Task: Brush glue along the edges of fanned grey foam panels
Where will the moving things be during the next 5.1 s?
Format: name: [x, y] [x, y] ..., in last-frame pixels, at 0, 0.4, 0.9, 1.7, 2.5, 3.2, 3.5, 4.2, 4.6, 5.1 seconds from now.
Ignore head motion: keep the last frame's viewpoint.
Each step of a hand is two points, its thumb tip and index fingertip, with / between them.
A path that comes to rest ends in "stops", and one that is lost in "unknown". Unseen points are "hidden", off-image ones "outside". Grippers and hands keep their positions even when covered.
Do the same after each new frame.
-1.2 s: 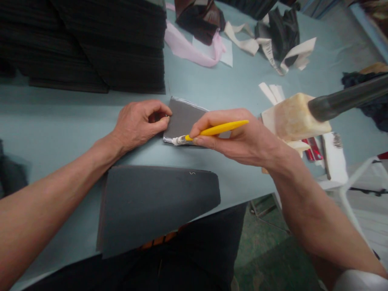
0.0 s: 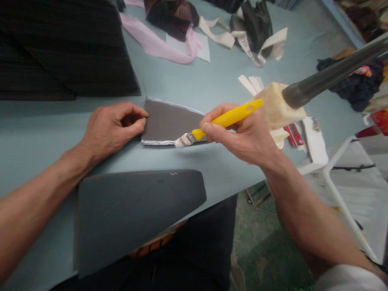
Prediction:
yellow-handled glue brush: [219, 123] [217, 126] [230, 125] [246, 125] [255, 126] [255, 142] [259, 147] [232, 157] [236, 157] [236, 157]
right hand: [194, 128]/[202, 131] [196, 126]/[203, 133] [212, 122]/[218, 129] [233, 122]/[236, 129] [239, 118]/[243, 127] [237, 141]/[236, 141] [238, 146]/[236, 146] [215, 156]/[212, 155] [220, 155]/[217, 154] [219, 155]/[218, 154]

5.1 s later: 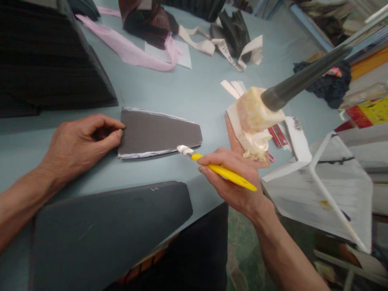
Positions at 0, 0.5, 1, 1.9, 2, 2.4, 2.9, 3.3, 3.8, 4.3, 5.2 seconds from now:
yellow-handled glue brush: [216, 168] [224, 163] [233, 159] [243, 154] [243, 156] [242, 155] [223, 164] [203, 167] [200, 168] [186, 170] [187, 167]
right hand: [200, 167]/[198, 166] [207, 161]/[204, 161] [218, 158]/[216, 158] [228, 153]/[225, 152] [227, 154]/[224, 153] [227, 153]/[224, 153] [209, 161]/[205, 162] [189, 168]/[185, 168] [188, 167]/[186, 167] [168, 170]/[165, 171] [173, 168]/[171, 170]

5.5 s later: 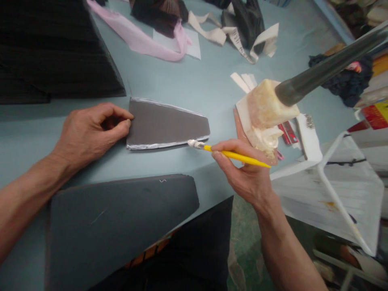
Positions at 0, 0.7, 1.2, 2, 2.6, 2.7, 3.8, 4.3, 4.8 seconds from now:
yellow-handled glue brush: [229, 154] [239, 150] [249, 137] [229, 157] [221, 154] [221, 153] [217, 152] [234, 174] [345, 280]
tapered grey foam panel: [167, 124] [166, 125] [167, 126] [168, 128] [170, 124] [169, 124] [172, 61] [90, 92] hidden
left hand: [129, 124]/[132, 119] [129, 124]/[130, 119] [129, 123]/[130, 120] [125, 119]/[123, 117] [151, 148]/[148, 124] [150, 148]/[148, 124] [133, 87]/[127, 79] unknown
right hand: [213, 152]/[211, 153] [225, 147]/[221, 148] [237, 133]/[231, 125] [217, 161]/[212, 155] [212, 160]/[205, 155] [211, 160]/[205, 155] [208, 160]/[202, 155] [227, 179]/[218, 177] [299, 241]/[277, 241]

